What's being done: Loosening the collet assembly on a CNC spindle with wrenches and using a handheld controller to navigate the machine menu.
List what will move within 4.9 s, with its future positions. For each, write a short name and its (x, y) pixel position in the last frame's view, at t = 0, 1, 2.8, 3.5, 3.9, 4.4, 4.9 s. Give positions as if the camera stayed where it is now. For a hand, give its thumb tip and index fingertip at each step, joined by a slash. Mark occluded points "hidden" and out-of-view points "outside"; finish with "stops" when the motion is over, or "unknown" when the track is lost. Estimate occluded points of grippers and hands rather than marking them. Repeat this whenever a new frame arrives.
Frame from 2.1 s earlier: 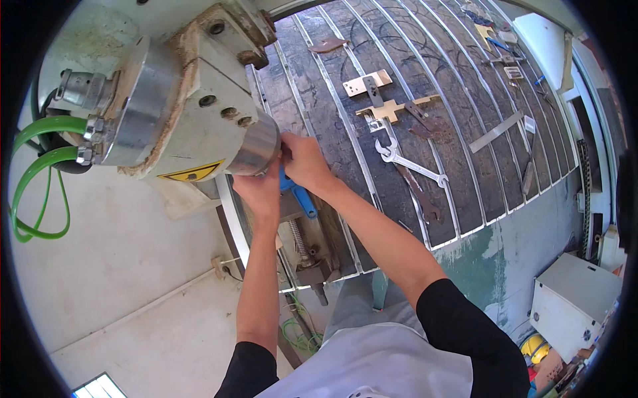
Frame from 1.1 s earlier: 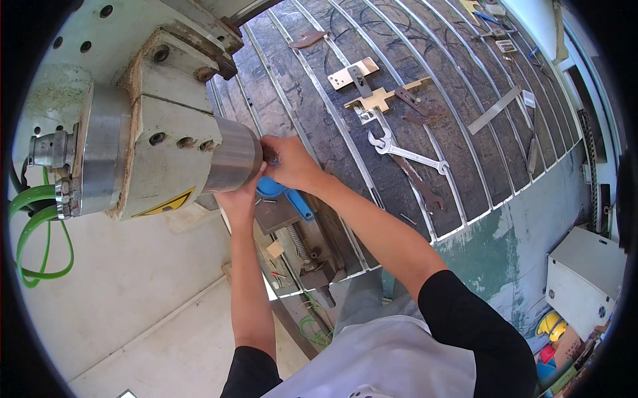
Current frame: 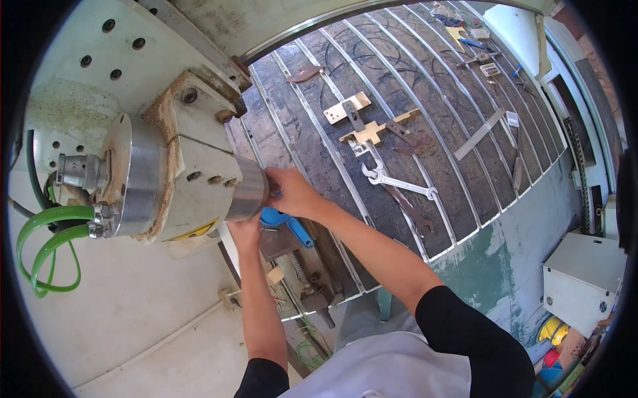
shiny silver open-end wrench: (404, 185) (404, 185) (404, 185) (404, 185) (396, 183) (395, 180) (300, 211)
left hand: (264, 202)/(242, 189) (263, 198)/(249, 188) (255, 199)/(245, 192) (264, 190)/(250, 172) (269, 197)/(253, 185) (274, 196)/(262, 186) (272, 193)/(258, 182)
right hand: (264, 199)/(262, 182) (270, 198)/(263, 183) (273, 208)/(265, 196) (269, 201)/(264, 189) (394, 194)/(396, 178) (409, 192)/(410, 186) (317, 214)/(319, 213)

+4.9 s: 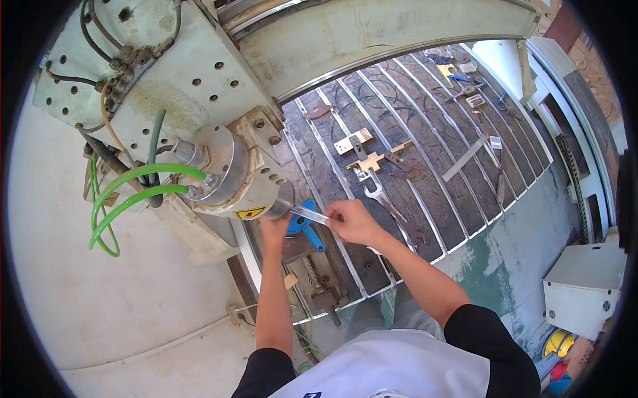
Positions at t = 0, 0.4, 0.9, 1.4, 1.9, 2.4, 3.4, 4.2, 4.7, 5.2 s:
shiny silver open-end wrench: (316, 217) (311, 226) (289, 241) (325, 211) (316, 169) (299, 241) (288, 238) (331, 192) (304, 234) (291, 239)
large rusty open-end wrench: (394, 212) (394, 212) (395, 214) (354, 245) (304, 227) (321, 231) (341, 226) (329, 229) (322, 231) (319, 236)
left hand: (289, 210)/(278, 200) (289, 225)/(289, 221) (293, 244)/(298, 243) (324, 215)/(329, 208) (312, 167)/(320, 161) (285, 244)/(305, 250) (278, 246)/(293, 253) (303, 192)/(320, 183) (292, 229)/(308, 239) (277, 240)/(289, 261)
right hand: (328, 222)/(329, 222) (317, 227)/(319, 223) (409, 234)/(411, 222) (359, 259)/(365, 266) (317, 268)/(314, 265) (331, 252)/(326, 261) (352, 253)/(354, 263) (308, 288)/(306, 283) (330, 258)/(326, 269) (320, 252)/(318, 270)

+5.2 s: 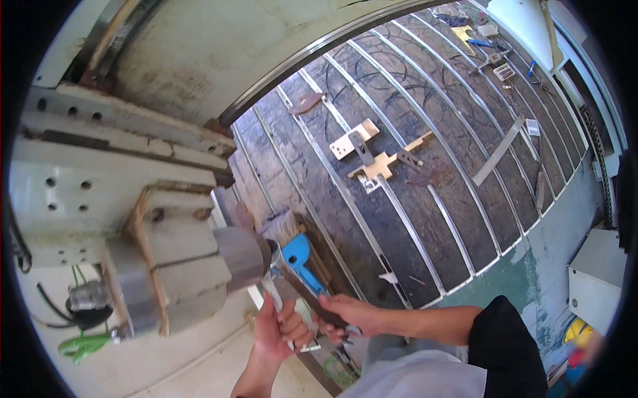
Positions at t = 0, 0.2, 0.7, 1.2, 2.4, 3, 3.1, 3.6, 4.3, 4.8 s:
shiny silver open-end wrench: (276, 298) (274, 302) (271, 303) (267, 303) (415, 246) hidden hidden hidden hidden hidden
large rusty open-end wrench: (310, 298) (308, 294) (306, 280) (324, 285) (460, 223) hidden hidden hidden hidden hidden
left hand: (265, 291)/(279, 320) (261, 292)/(274, 325) (258, 290)/(270, 327) (254, 292)/(267, 327) (433, 271)/(409, 266) outside outside outside outside outside
right hand: (319, 297)/(317, 318) (318, 291)/(323, 325) (326, 280)/(338, 306) (338, 282)/(359, 315) (479, 224)/(479, 213) outside outside outside outside outside

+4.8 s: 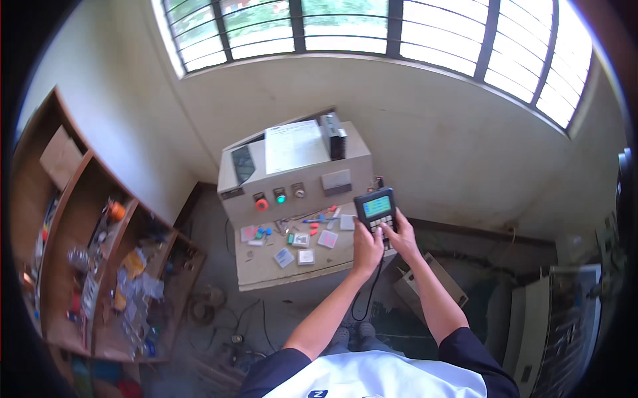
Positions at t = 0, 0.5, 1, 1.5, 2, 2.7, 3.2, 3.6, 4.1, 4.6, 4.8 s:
black handheld CNC controller: (378, 214) (439, 231) (514, 377) (543, 371) (558, 318) (562, 298) (558, 301) (546, 307) (528, 315) (513, 323) (508, 325)
blue hand brush: (577, 299) (577, 299) (577, 299) (577, 299) (577, 299) (569, 314) (562, 334) stops
left hand: (378, 228)/(354, 216) (403, 234)/(390, 212) (488, 364)/(495, 351) (520, 363)/(525, 351) (535, 318)/(536, 308) (541, 303)/(541, 296) (539, 305)/(538, 298) (529, 310)/(528, 304) (511, 318)/(510, 313) (496, 327)/(494, 322) (492, 326)/(482, 321)
right hand: (383, 224)/(389, 206) (424, 246)/(447, 217) (488, 374)/(498, 368) (520, 373)/(526, 368) (554, 324)/(552, 325) (561, 320)/(559, 321) (540, 313)/(540, 309) (526, 319)/(527, 318) (512, 324)/(511, 325) (501, 331)/(498, 333) (499, 332)/(496, 334)

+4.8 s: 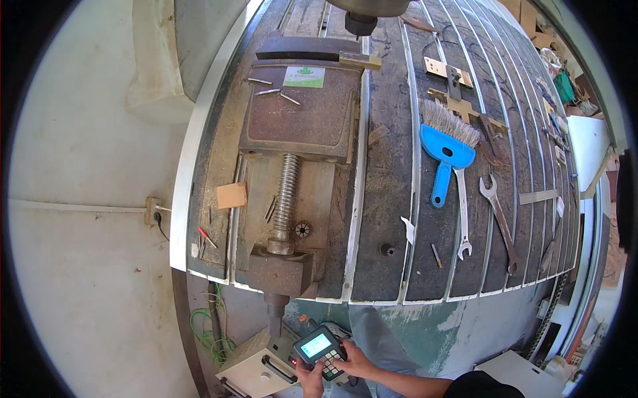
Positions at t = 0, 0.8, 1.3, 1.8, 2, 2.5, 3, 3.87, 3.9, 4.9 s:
left hand: (316, 360)/(306, 357) (319, 365)/(305, 360) outside/(295, 394) (329, 100)/(324, 54) (350, 103)/(338, 50) (359, 113)/(345, 55) (355, 115)/(336, 58) (304, 375)/(283, 361) (310, 377)/(290, 363) (317, 365)/(310, 357)

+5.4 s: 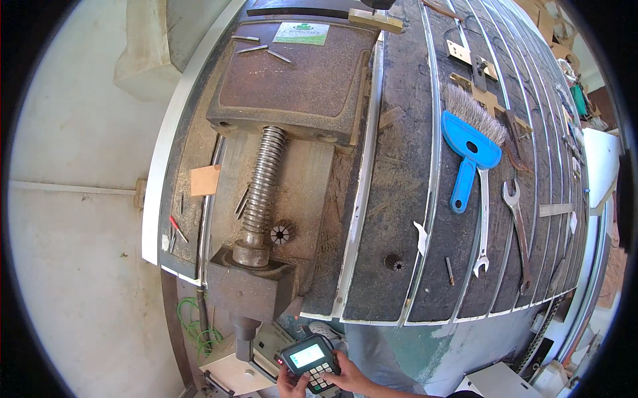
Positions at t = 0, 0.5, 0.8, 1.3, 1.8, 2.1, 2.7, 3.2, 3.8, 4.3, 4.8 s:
black handheld CNC controller: (312, 364) (311, 354) (312, 337) (316, 334) (321, 342) (343, 346) (436, 326) (436, 335) (436, 329) stops
left hand: (304, 374)/(291, 361) outside (233, 209)/(222, 157) (365, 0)/outside outside outside outside outside outside outside outside
right hand: (321, 375)/(328, 356) (323, 369)/(332, 347) (327, 367)/(335, 339) (329, 365)/(333, 337) (336, 384)/(338, 354) (357, 377)/(353, 342) (426, 355)/(461, 305) (424, 362)/(459, 310) (424, 353)/(451, 309) (426, 346)/(451, 310) (428, 348)/(454, 312)

